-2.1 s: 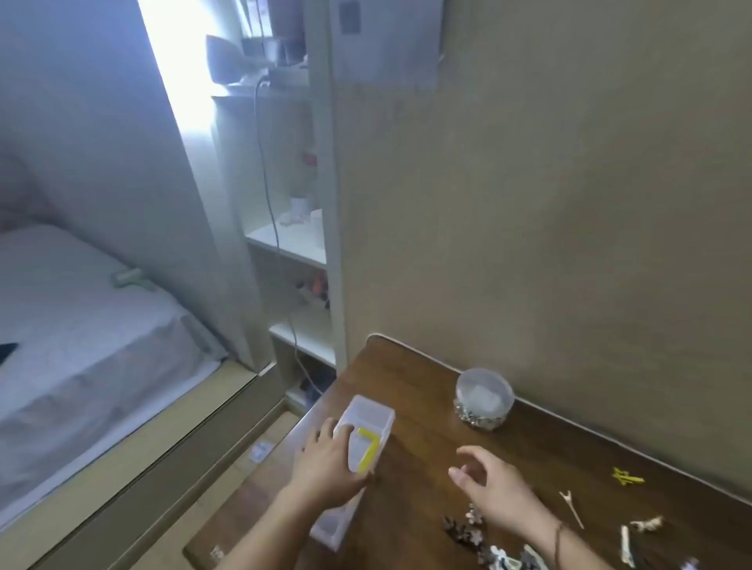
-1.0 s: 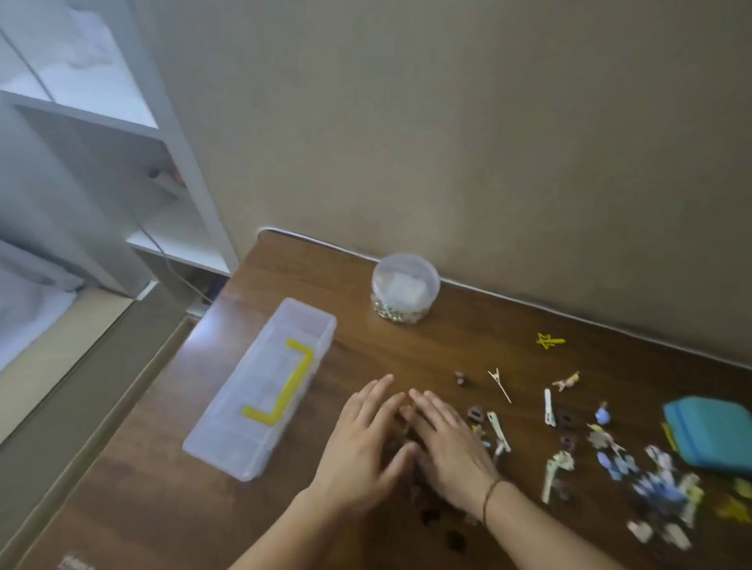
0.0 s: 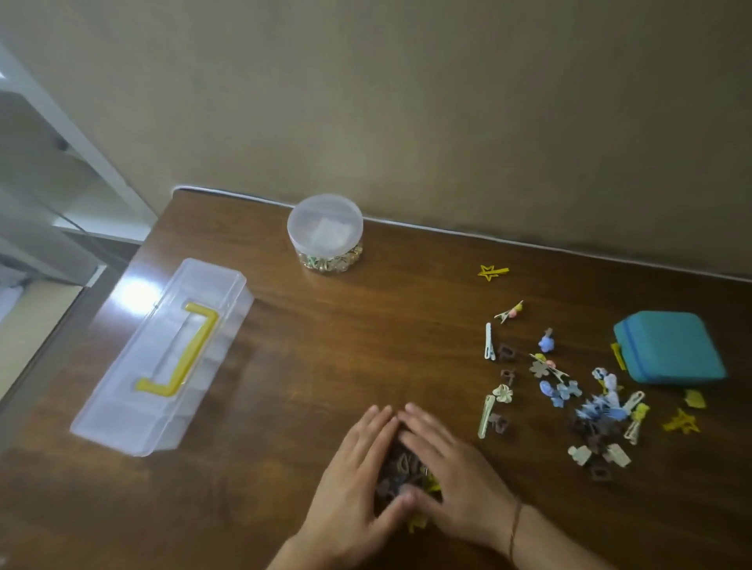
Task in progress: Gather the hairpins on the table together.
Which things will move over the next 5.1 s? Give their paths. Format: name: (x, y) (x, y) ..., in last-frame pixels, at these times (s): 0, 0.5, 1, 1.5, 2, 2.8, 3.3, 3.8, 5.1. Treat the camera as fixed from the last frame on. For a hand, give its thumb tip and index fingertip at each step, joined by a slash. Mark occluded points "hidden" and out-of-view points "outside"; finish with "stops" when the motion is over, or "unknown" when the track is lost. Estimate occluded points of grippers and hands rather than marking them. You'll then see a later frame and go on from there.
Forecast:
pile of assorted hairpins: (405, 476) (437, 499) (437, 499) (502, 520) (663, 532) (663, 532) (498, 530) (450, 482) (431, 552)
white straight hair clip: (489, 341) (489, 341) (489, 341) (489, 341) (489, 341) (489, 341) (489, 341) (489, 341) (401, 435)
left hand: (414, 485)/(398, 412) (503, 362)/(489, 321) (509, 375)/(510, 344) (496, 469)/(503, 427) (633, 382)/(619, 337) (584, 433)/(594, 408) (492, 519)/(506, 477) (485, 345)/(484, 312) (441, 536)/(444, 456)
right hand: (395, 481)/(392, 425) (546, 394)/(551, 354) (512, 411)/(516, 361) (500, 515)/(500, 450) (670, 413)/(689, 388) (582, 462)/(593, 413) (487, 547)/(501, 472) (499, 397)/(506, 349) (437, 545)/(440, 470)

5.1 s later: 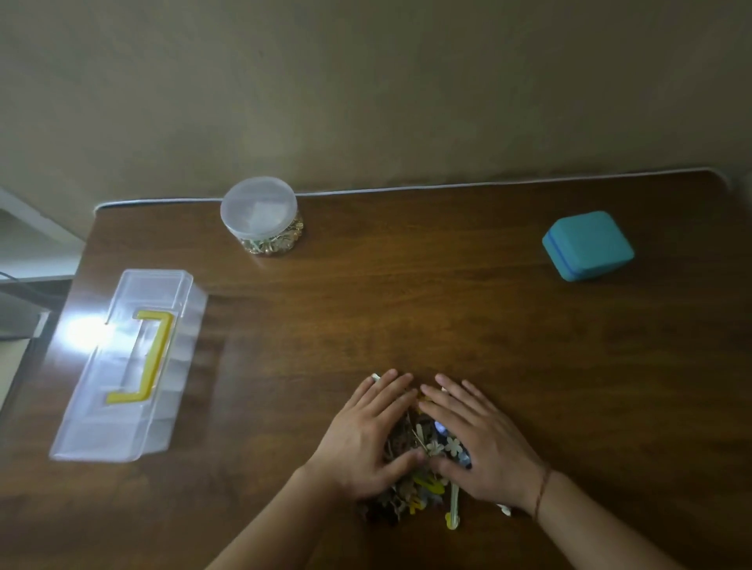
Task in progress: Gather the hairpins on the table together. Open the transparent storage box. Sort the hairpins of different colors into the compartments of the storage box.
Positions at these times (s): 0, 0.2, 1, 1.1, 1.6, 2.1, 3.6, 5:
transparent storage box with yellow handle: (132, 364) (132, 364) (177, 357) (209, 354) (392, 299) (408, 293) (435, 307) (438, 323)
pile of assorted hairpins: (421, 464) (422, 481) (422, 470) stops
white straight hair clip: (376, 378) (378, 392) (389, 404) (389, 404) (389, 404) (389, 404) (389, 404) (361, 370)
left hand: (424, 447)/(416, 384) (427, 464)/(420, 399) (166, 402)/(96, 358) (188, 410)/(130, 354) (392, 319)/(337, 280) (355, 329)/(317, 301) (383, 352)/(357, 288) (377, 370)/(334, 300)
right hand: (422, 454)/(414, 396) (426, 473)/(416, 415) (238, 376)/(240, 348) (254, 368)/(258, 344) (383, 340)/(400, 313) (442, 335)/(410, 269) (459, 235)/(460, 204) (359, 367)/(359, 354)

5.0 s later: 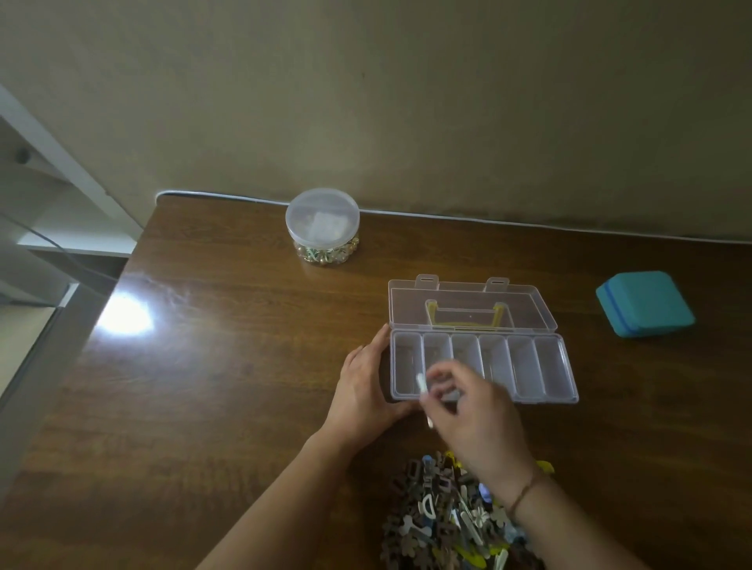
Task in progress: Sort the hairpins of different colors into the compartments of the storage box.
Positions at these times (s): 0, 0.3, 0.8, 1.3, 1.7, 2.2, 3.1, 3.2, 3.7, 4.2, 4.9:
transparent storage box with yellow handle: (482, 358) (481, 359) (481, 362) (482, 364) (480, 368) (474, 374) (472, 399) (467, 406) (475, 430) (475, 427) (472, 421)
white straight hair clip: (425, 400) (403, 375) (403, 389) (403, 389) (403, 389) (403, 389) hidden hidden hidden hidden hidden
white clip with pink and yellow beads: (459, 455) (459, 455) (459, 444) (474, 426) (404, 387) (397, 400) (397, 400) (397, 400) (397, 400) (397, 400) hidden
yellow star hair clip: (465, 453) (465, 453) (465, 453) (465, 453) (465, 453) (452, 454) (407, 427) stops
cream hair clip: hidden hidden hidden hidden hidden hidden hidden (457, 543) (470, 563) (459, 514) (410, 447)
left hand: (429, 399)/(392, 321) (428, 400)/(387, 323) (428, 410)/(393, 324) (430, 412)/(390, 321) (426, 415)/(385, 329) (418, 422)/(383, 331) (426, 456)/(399, 360) (423, 460)/(396, 364) (424, 463)/(402, 377) (427, 462)/(406, 370) (426, 465)/(409, 371)
right hand: (418, 395)/(420, 382) (403, 354)/(407, 355) (452, 443)/(457, 429) (467, 426)/(471, 413) (391, 361)/(395, 352) (471, 451)/(446, 444) (411, 417)/(411, 408) (449, 431)/(443, 424) (446, 516)/(459, 505) (448, 491)/(464, 489) (422, 430)/(431, 430)

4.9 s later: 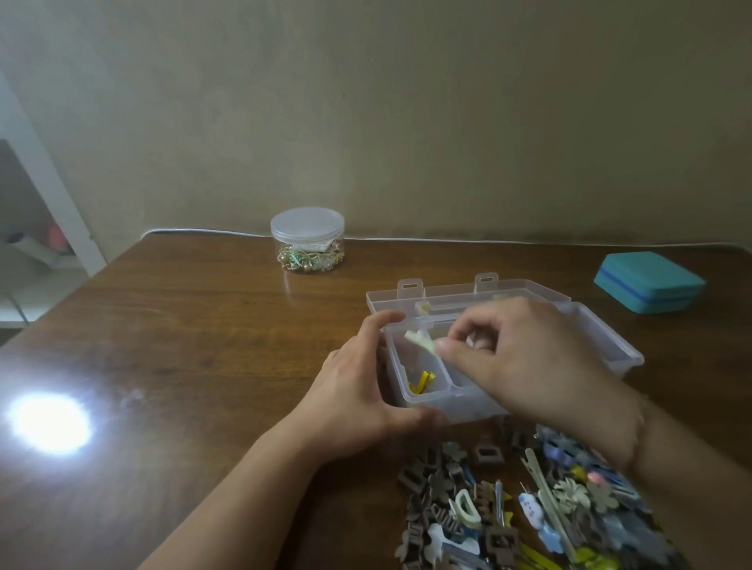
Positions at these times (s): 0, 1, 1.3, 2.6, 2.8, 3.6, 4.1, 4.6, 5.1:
transparent storage box with yellow handle: (499, 347) (483, 361) (495, 354) (509, 355) stops
yellow star hair clip: hidden (407, 356) (415, 370) stops
light blue hair clip: (498, 502) (498, 502) (498, 502) (471, 481) (474, 477) (485, 462) (451, 364) hidden hidden
right hand: (437, 341)/(449, 356) (387, 336)/(406, 330) (485, 441)/(464, 428) (474, 499)/(435, 454) (466, 481)/(429, 447) (465, 481)/(432, 446) (450, 357)/(447, 345) (442, 542)/(446, 487) (451, 513)/(434, 471)

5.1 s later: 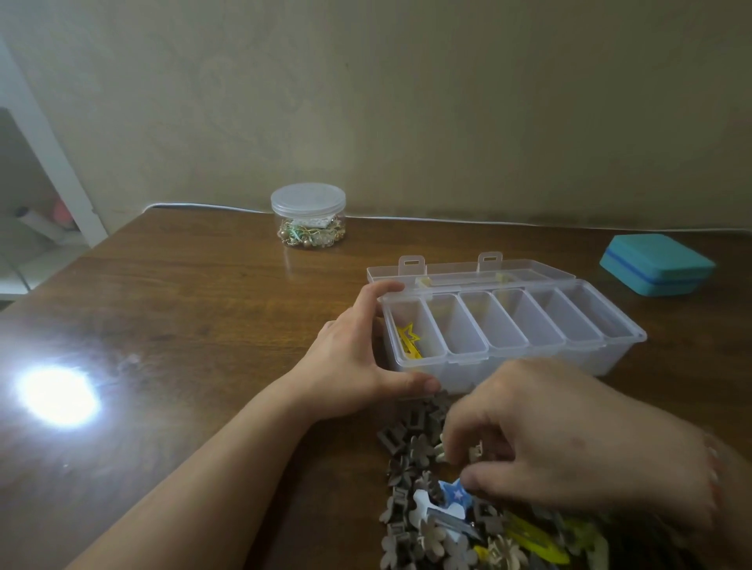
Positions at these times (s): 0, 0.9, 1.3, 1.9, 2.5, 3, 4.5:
blue star hair clip: (455, 492) (449, 437) (412, 348) stops
pale blue flower hair clip: (439, 514) (439, 514) (439, 514) (428, 541) (469, 360) hidden hidden
white and blue cartoon hair clip: (530, 490) (530, 490) (530, 490) (530, 490) (530, 490) (530, 490) (501, 376)
right hand: (440, 476)/(424, 436) (449, 453)/(429, 426) (445, 336)/(433, 327) (405, 524)/(420, 497) (472, 376)/(483, 371) (487, 323)/(497, 334) (485, 383)/(495, 391)

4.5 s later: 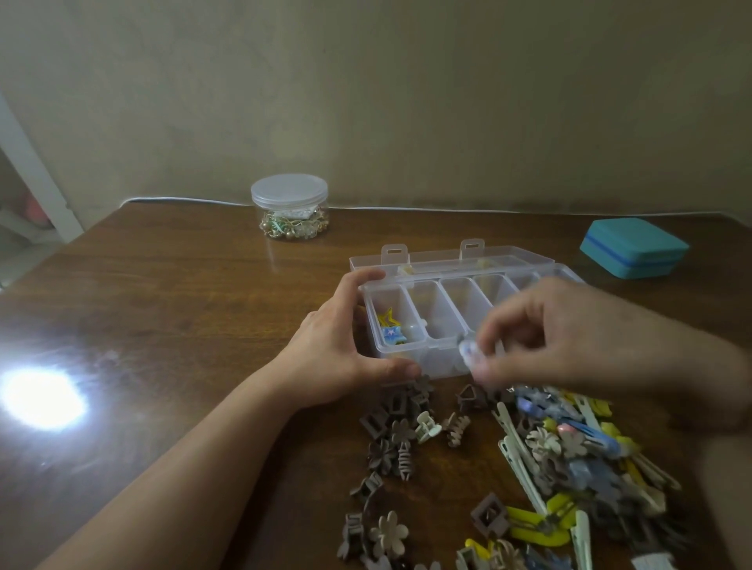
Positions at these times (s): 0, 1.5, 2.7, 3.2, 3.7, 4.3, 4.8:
long pale green hair clip: (522, 475) (429, 325) (429, 331) stops
long pale green hair clip: (510, 430) (510, 430) (504, 454) (439, 356) stops
yellow hair clip with white ornament: (477, 549) (477, 549) (477, 549) (477, 549) (477, 549) (481, 480) (448, 292)
yellow oval snap clip: (537, 527) (537, 527) (537, 527) (537, 527) (537, 527) (536, 521) (519, 515)
right hand: (460, 364)/(471, 372) (443, 328)/(447, 332) (480, 429)/(472, 421) (447, 338)/(441, 337) outside/(446, 514) (476, 483)/(420, 460) (444, 326)/(447, 308)

